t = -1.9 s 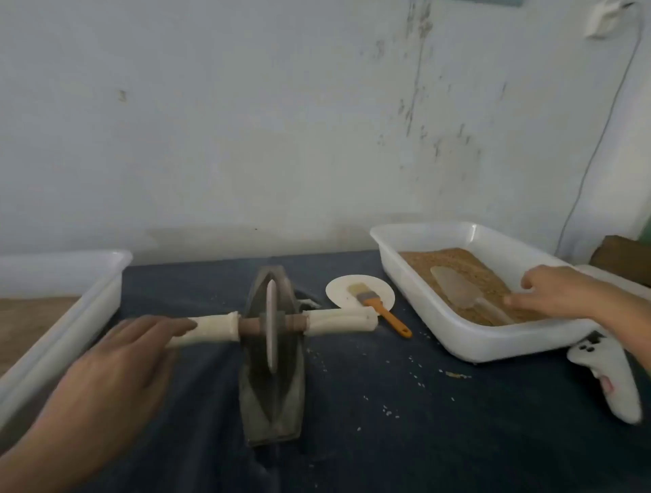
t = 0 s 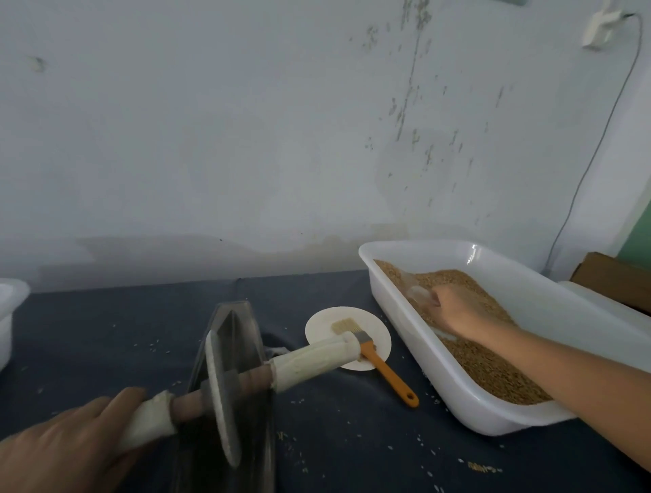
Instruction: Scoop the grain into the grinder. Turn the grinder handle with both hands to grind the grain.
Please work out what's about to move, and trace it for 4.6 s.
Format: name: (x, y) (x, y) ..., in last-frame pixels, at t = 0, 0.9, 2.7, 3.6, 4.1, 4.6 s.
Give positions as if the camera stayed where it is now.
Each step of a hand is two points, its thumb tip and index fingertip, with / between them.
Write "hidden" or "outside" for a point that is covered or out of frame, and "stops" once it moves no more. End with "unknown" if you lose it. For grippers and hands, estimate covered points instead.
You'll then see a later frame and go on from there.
metal grinding wheel with two handles: (223, 393) (102, 313) (236, 396) (238, 373) (233, 452) (230, 399)
translucent plastic scoop: (420, 297) (394, 373) (466, 334) stops
left hand: (136, 458)/(133, 410) (24, 402)/(1, 425) (140, 428)/(116, 431) (157, 385)/(148, 381) (118, 474)/(103, 476) (141, 429)/(134, 424)
right hand: (427, 300)/(436, 316) (455, 412)/(444, 396) (465, 315)/(475, 306) (304, 373)/(306, 363) (337, 439)/(327, 438) (319, 399)/(310, 391)

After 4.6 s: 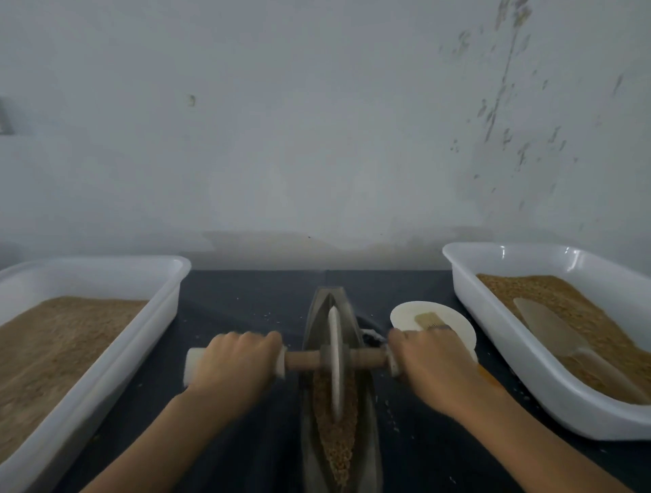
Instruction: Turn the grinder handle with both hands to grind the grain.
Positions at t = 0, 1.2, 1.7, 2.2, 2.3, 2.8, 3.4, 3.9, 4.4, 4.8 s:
metal grinding wheel with two handles: (336, 359) (333, 331) (336, 351) (345, 410) (342, 372) (343, 409) (336, 386) (336, 339) (335, 352) (343, 413)
left hand: (273, 369)/(270, 362) (280, 335)/(274, 329) (270, 343)/(270, 338) (249, 417)/(252, 396) (263, 369)/(261, 363) (239, 416)/(240, 405) (247, 413)/(247, 391) (270, 332)/(265, 327) (271, 348)/(265, 344) (243, 418)/(245, 406)
right hand: (408, 373)/(402, 363) (395, 336)/(392, 327) (402, 353)/(398, 342) (450, 441)/(432, 407) (423, 391)/(415, 372) (451, 428)/(438, 408) (436, 411)/(425, 391) (403, 341)/(402, 331) (404, 351)/(404, 343) (438, 440)/(433, 418)

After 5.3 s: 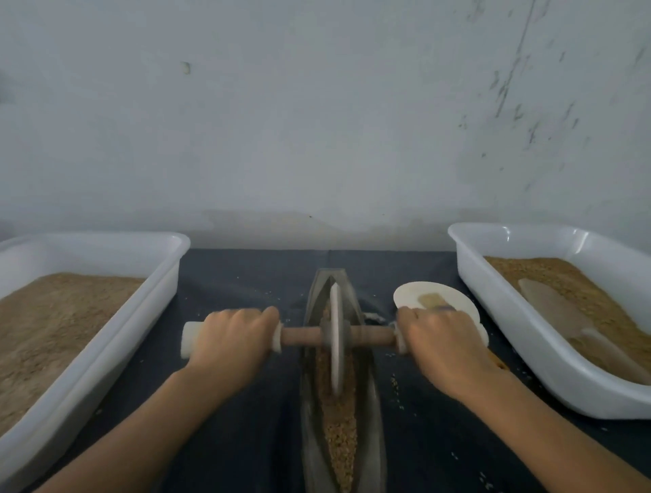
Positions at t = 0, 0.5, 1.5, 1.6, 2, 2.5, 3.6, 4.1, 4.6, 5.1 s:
metal grinding wheel with two handles: (337, 336) (332, 317) (339, 378) (339, 392) (338, 323) (335, 334) (352, 402) (340, 319) (338, 315) (344, 400)
left hand: (272, 334)/(266, 328) (278, 320)/(272, 313) (250, 403)/(255, 383) (232, 432)/(243, 404) (276, 320)/(271, 314) (270, 328)/(265, 324) (234, 413)/(238, 399) (267, 325)/(264, 317) (270, 313)/(265, 308) (236, 427)/(237, 404)
right hand: (417, 347)/(408, 333) (402, 313)/(399, 303) (436, 402)/(426, 379) (449, 425)/(435, 397) (404, 322)/(400, 310) (401, 331)/(398, 316) (456, 453)/(442, 412) (405, 332)/(407, 323) (402, 318)/(402, 306) (440, 415)/(431, 392)

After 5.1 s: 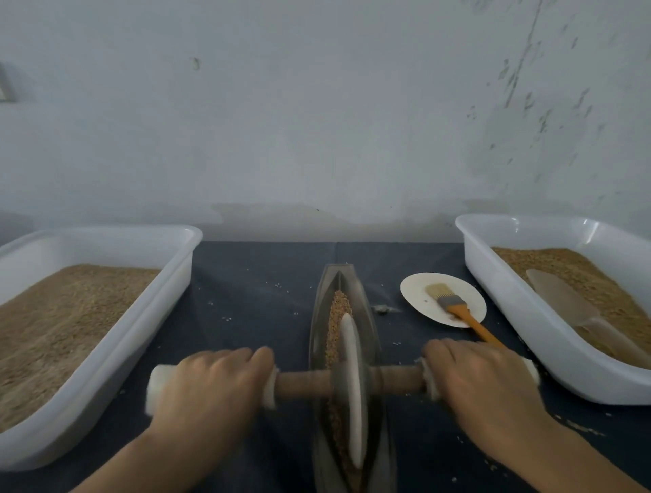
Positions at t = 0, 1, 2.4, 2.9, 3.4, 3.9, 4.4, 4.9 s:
metal grinding wheel with two handles: (352, 383) (347, 300) (340, 304) (344, 326) (347, 391) (350, 348) (345, 304) (349, 352)
left hand: (250, 407)/(251, 385) (286, 300)/(283, 294) (280, 307)/(276, 304) (280, 324)/(274, 320) (266, 399)/(255, 395) (278, 346)/(276, 337) (284, 304)/(280, 296) (262, 384)/(265, 359)
right hand: (445, 399)/(437, 376) (403, 305)/(402, 296) (408, 307)/(404, 297) (408, 324)/(406, 313) (444, 414)/(434, 390) (425, 369)/(421, 347) (405, 308)/(403, 295) (427, 375)/(421, 349)

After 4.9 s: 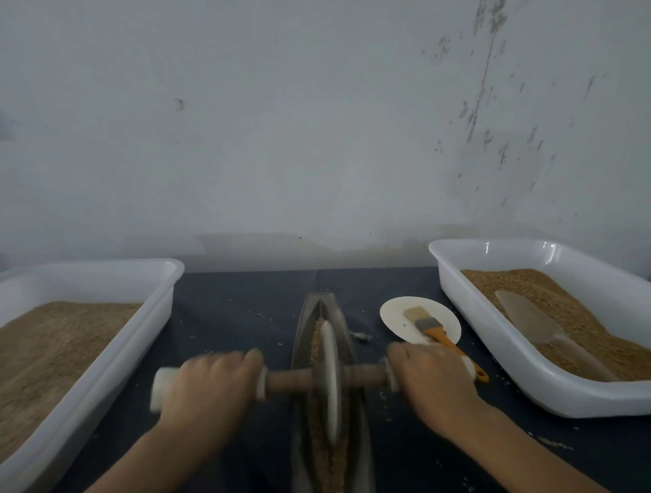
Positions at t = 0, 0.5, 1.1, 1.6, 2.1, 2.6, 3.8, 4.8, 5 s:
metal grinding wheel with two handles: (330, 379) (337, 416) (333, 389) (329, 330) (325, 372) (337, 418) (328, 373) (329, 385) (325, 324)
left hand: (243, 417)/(246, 391) (239, 439)/(238, 414) (248, 399)/(241, 391) (273, 326)/(270, 320) (271, 369)/(264, 362) (243, 458)/(254, 419) (262, 381)/(259, 368) (255, 390)/(243, 384) (268, 327)/(261, 323)
right hand: (407, 398)/(399, 372) (435, 452)/(423, 419) (421, 419)/(411, 393) (376, 332)/(385, 329) (394, 364)/(390, 350) (436, 451)/(423, 425) (406, 388)/(400, 371) (424, 401)/(413, 381) (380, 322)/(387, 316)

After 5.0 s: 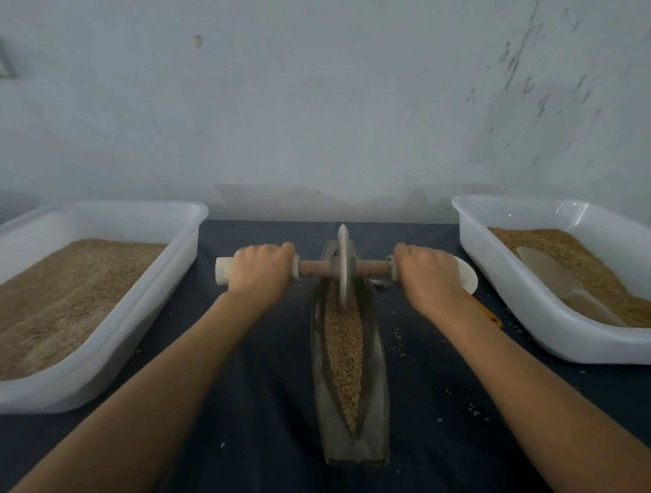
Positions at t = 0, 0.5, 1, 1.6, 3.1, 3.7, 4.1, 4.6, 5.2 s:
metal grinding wheel with two handles: (344, 267) (345, 312) (359, 346) (345, 346) (344, 328) (346, 351) (347, 280) (345, 280) (346, 295)
left hand: (289, 267)/(283, 263) (281, 305)/(274, 298) (258, 366)/(270, 334) (259, 380)/(264, 349) (273, 341)/(271, 321) (274, 357)/(268, 347) (288, 279)/(283, 272) (286, 276)/(281, 270) (280, 293)/(279, 287)
right hand: (397, 268)/(405, 262) (423, 317)/(417, 303) (427, 369)/(427, 348) (438, 358)/(429, 346) (424, 342)/(418, 318) (439, 370)/(431, 349) (404, 300)/(404, 290) (398, 282)/(401, 272) (423, 316)/(420, 298)

